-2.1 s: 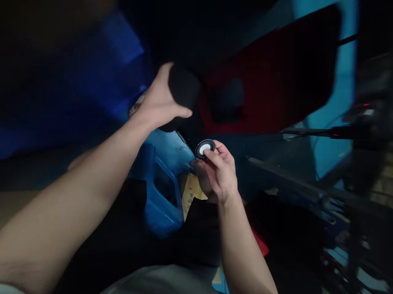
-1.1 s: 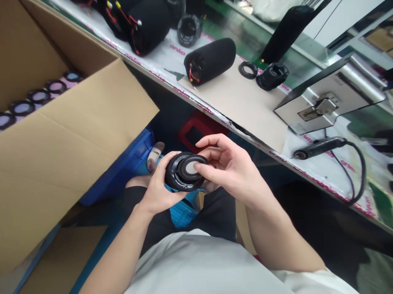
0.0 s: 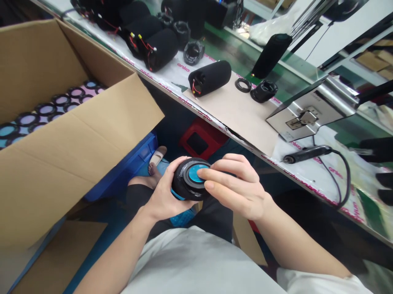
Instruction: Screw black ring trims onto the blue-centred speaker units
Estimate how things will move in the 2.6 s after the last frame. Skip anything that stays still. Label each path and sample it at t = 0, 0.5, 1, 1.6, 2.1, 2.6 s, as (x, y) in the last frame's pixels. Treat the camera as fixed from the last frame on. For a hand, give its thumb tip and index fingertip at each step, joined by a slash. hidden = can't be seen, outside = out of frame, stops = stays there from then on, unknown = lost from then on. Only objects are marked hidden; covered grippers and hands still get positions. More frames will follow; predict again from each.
black cylindrical speaker body: (187, 180) (186, 184) (187, 182) (207, 196) (216, 191) (226, 184)
blue-centred speaker disc: (198, 173) (189, 178) (191, 177) (207, 190) (211, 187) (222, 180)
left hand: (199, 197)/(188, 158) (197, 201)/(184, 158) (195, 202)/(179, 158) (202, 225)/(197, 165) (212, 192)/(222, 179) (226, 185)/(237, 162)
right hand: (210, 187)/(206, 194) (200, 184)/(186, 178) (242, 187)/(243, 160) (199, 231)/(219, 167) (200, 219)/(225, 166) (207, 210)/(231, 160)

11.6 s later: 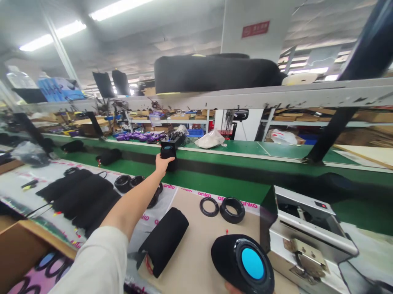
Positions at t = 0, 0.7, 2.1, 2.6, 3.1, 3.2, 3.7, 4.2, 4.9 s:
black cylindrical speaker body: hidden (241, 264) hidden (237, 268) (235, 265) (235, 265) (234, 262) stops
blue-centred speaker disc: hidden (253, 260) hidden (247, 271) (241, 266) (241, 266) (239, 263) (239, 259) (233, 261)
stack of black ring trims: (154, 194) (154, 194) (154, 194) (154, 194) (150, 190) (151, 188) (164, 190) (202, 201) (206, 211)
black fabric speaker body with wires: (164, 239) (164, 239) (129, 224) (134, 230) stops
black fabric speaker body with wires: (168, 154) (110, 194) (114, 208) stops
left hand: (172, 151)/(169, 150) (115, 199)/(102, 183) (140, 227)/(136, 201) (177, 211)/(181, 193) (149, 188)/(161, 183) (151, 186)/(160, 183) (165, 185)/(172, 187) (207, 200)/(206, 196) (215, 211)/(214, 207)

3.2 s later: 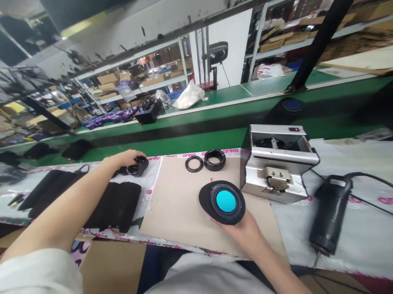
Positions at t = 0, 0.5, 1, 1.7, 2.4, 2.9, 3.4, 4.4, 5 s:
black cylindrical speaker body: (221, 202) (219, 200) (219, 200) (216, 202) (215, 207) (222, 205) stops
blue-centred speaker disc: (226, 201) (223, 200) (223, 197) (217, 201) (216, 207) (228, 205) (231, 201) (232, 201) (228, 202)
stack of black ring trims: (138, 166) (150, 164) (188, 162) (193, 170) (193, 170) (192, 173) (194, 177) (205, 172) (193, 167)
left hand: (136, 164)/(146, 159) (149, 159)/(158, 159) (192, 159)/(191, 157) (201, 167)/(200, 164) (197, 188)/(175, 155) (201, 188)/(174, 157) (202, 188)/(177, 157) (209, 168)/(201, 153) (189, 164)/(191, 161)

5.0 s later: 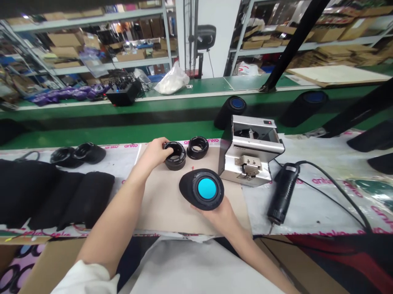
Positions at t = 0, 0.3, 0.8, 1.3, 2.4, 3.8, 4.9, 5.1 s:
black cylindrical speaker body: (201, 189) (201, 189) (173, 202) (152, 198) (159, 195) (166, 190) stops
blue-centred speaker disc: (207, 188) (207, 189) (175, 203) (152, 194) (160, 194) (172, 187) stops
black ring trim: hidden hidden hidden (170, 151) (204, 191) (172, 188) (165, 186) (165, 187)
left hand: (170, 151)/(173, 148) (173, 145)/(170, 143) (182, 233)/(163, 177) (167, 212)/(143, 177) (175, 216)/(151, 172) (176, 216)/(169, 165) (164, 230)/(165, 160) (164, 232)/(165, 160)
right hand: (193, 202)/(201, 177) (193, 202)/(201, 178) (176, 214)/(178, 183) (166, 166)/(167, 142) (200, 203)/(204, 180) (178, 213)/(174, 163) (170, 212)/(158, 161) (165, 219)/(156, 165)

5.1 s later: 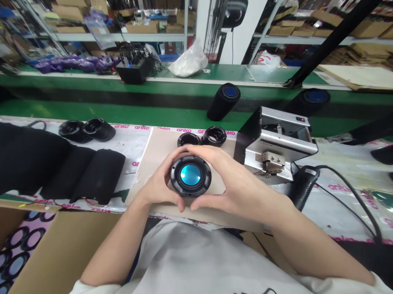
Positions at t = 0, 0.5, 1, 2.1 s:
black electric screwdriver: (302, 187) (302, 187) (302, 187) (330, 199)
right hand: (188, 207)/(185, 150) (189, 208)/(193, 142) (185, 200)/(187, 152) (335, 188)/(322, 180)

